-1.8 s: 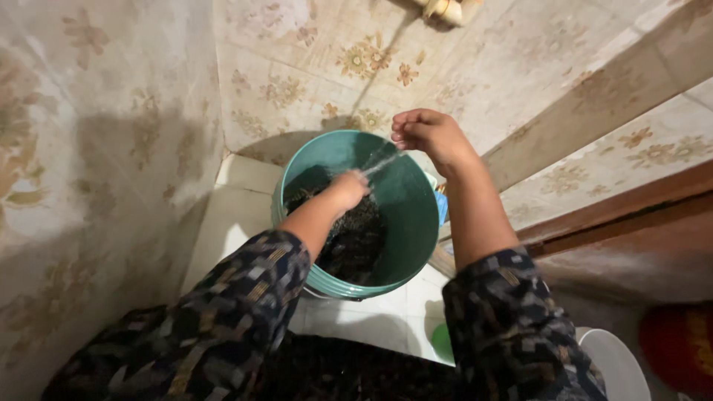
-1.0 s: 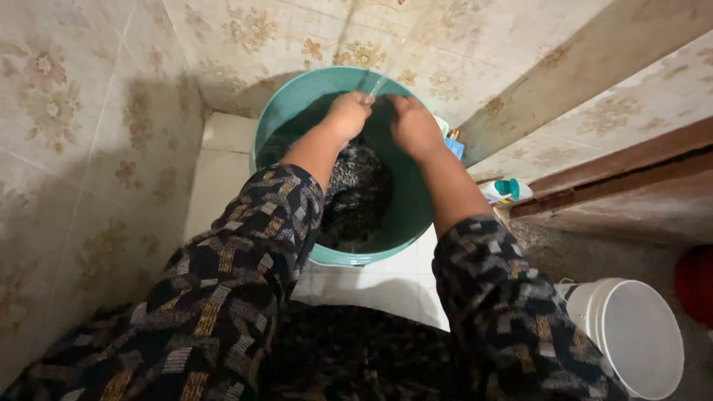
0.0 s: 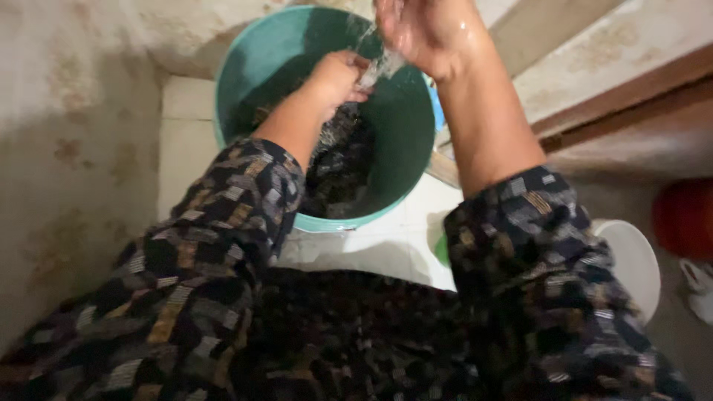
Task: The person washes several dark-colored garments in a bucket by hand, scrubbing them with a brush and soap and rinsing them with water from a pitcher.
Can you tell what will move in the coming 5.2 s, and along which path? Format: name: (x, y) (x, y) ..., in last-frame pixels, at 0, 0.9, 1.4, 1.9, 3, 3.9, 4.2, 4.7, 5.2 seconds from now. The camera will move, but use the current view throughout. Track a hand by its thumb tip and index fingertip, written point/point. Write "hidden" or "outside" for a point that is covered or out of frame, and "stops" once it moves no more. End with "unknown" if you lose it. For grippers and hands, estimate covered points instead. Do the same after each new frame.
green plastic pitcher: (442, 250) (470, 240) (609, 146) (419, 50) outside outside outside outside outside
left hand: (363, 70)/(371, 68) (370, 104)/(370, 103) (356, 68)/(352, 52) (372, 19)/(366, 24) outside outside outside (397, 31)/(418, 16) outside

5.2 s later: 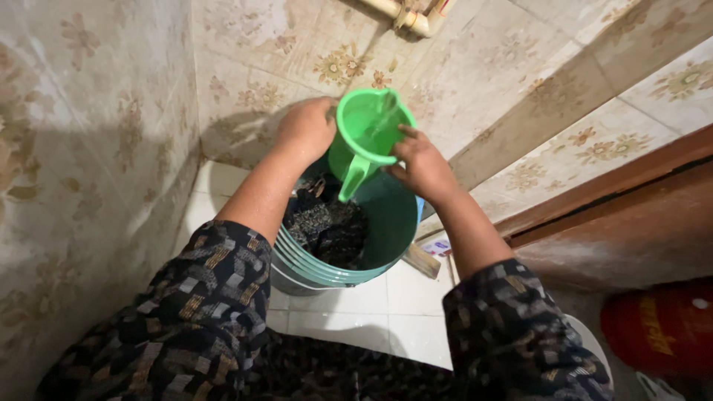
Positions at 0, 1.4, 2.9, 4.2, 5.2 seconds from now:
green plastic pitcher: (371, 136) (359, 159) (479, 357) outside hidden
white plastic bucket: (590, 348) (590, 348) (590, 348) (590, 348) (416, 328)
teal plastic bucket: (345, 221) (345, 221) (356, 232) (342, 218) (310, 202)
left hand: (331, 119)/(336, 98) (359, 168)/(365, 180) (370, 261)/(364, 220) (364, 251)/(357, 222) (356, 248)/(365, 224)
right hand: (391, 170)/(396, 156) (409, 180)/(385, 170) (509, 370)/(512, 362) outside (444, 353)/(445, 331)

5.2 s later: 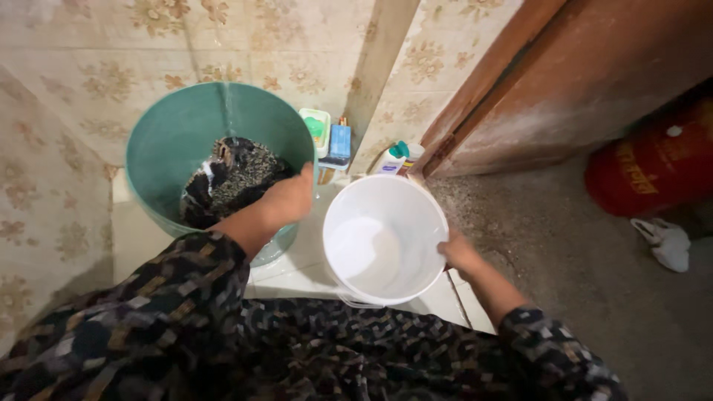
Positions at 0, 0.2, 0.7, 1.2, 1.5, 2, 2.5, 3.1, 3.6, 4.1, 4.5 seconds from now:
white plastic bucket: (384, 239) (356, 265) (352, 271) (343, 270) stops
wooden scrub brush: (378, 191) (378, 191) (378, 191) (378, 191) (378, 191) (366, 189) (371, 191) (376, 199) (293, 138) (287, 165) (290, 165)
left hand: (301, 192)/(302, 164) (295, 207)/(301, 176) (292, 205)/(298, 179) (295, 206)/(300, 185) (315, 211)/(297, 162) (306, 217)/(312, 166) (309, 213)/(323, 161) (321, 206)/(322, 154) (301, 137)/(293, 126) (280, 150)/(291, 153) (278, 148)/(295, 150)
right hand: (440, 247)/(437, 227) (412, 256)/(402, 231) (402, 242)/(393, 222) (392, 240)/(392, 225) (354, 216)/(356, 188) (379, 205)/(383, 184) (377, 208)/(390, 190) (374, 203)/(374, 209) (333, 148)/(339, 139) (317, 147)/(351, 126) (330, 139)/(344, 126)

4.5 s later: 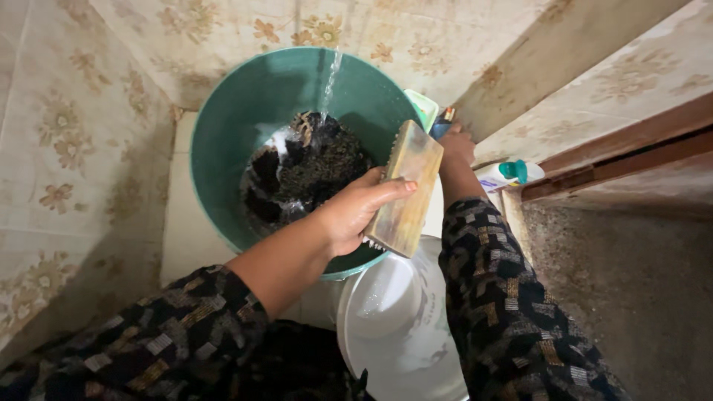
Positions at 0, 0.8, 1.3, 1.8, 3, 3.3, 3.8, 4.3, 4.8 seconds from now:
wooden scrub brush: (404, 189) (347, 211) (309, 184) (318, 181) (226, 136) (232, 153) (435, 198) (593, 260) (545, 274)
blue soap bar: (440, 129) (387, 38) (410, 46) (415, 39) (260, 129) (262, 144) (464, 211) (623, 277) (565, 283)
teal plastic bucket: (306, 163) (306, 163) (306, 163) (306, 163) (306, 163) (306, 163) (306, 163) (347, 187) (347, 188)
left hand: (410, 183)/(420, 178) (357, 202)/(367, 188) (312, 175)/(328, 159) (323, 169)/(334, 155) (220, 139)/(278, 115) (176, 151)/(288, 115) (378, 272)/(385, 224) (407, 298)/(403, 227) (401, 276)/(404, 209)
right hand: (436, 133)/(458, 122) (376, 77)/outside (413, 66)/(403, 28) (425, 57)/(412, 16) (251, 171)/(301, 85) (257, 200)/(300, 113) (435, 246)/(504, 194) (577, 289)/(650, 273) (536, 293)/(579, 282)

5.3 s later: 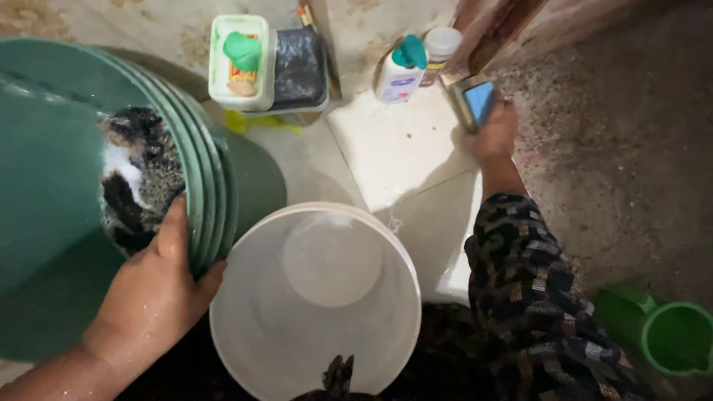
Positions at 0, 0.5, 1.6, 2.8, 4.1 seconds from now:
wooden scrub brush: (462, 102) (455, 116) hidden hidden hidden
blue soap bar: (480, 102) (455, 95) stops
teal plastic bucket: (117, 195) outside (66, 278) outside outside
dark patterned wet garments: (143, 178) (143, 178) (143, 178) (143, 178) (164, 210)
left hand: (226, 268)/(174, 196) (195, 269)/(152, 189) outside (29, 162)/(32, 140) (6, 107)/(22, 97)
right hand: (464, 132)/(497, 91) (458, 150)/(496, 125) (197, 286)/(193, 232) (85, 71)/(73, 68) (122, 136)/(130, 120)

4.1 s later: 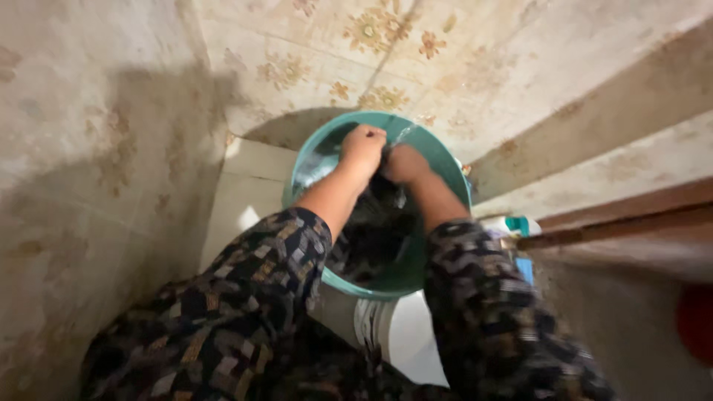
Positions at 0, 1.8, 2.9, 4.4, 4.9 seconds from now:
teal plastic bucket: (377, 205) (377, 205) (377, 205) (375, 249) (381, 282)
dark patterned wet garments: (373, 223) (375, 211) (370, 217) (367, 243) (368, 272)
left hand: (383, 134)/(384, 132) (349, 222)/(355, 221) (343, 231)/(346, 229) (349, 254)/(350, 240) (389, 254)/(389, 240)
right hand: (383, 172)/(386, 167) outside (486, 263)/(493, 256) (375, 316)/(395, 296) (389, 289)/(424, 247)

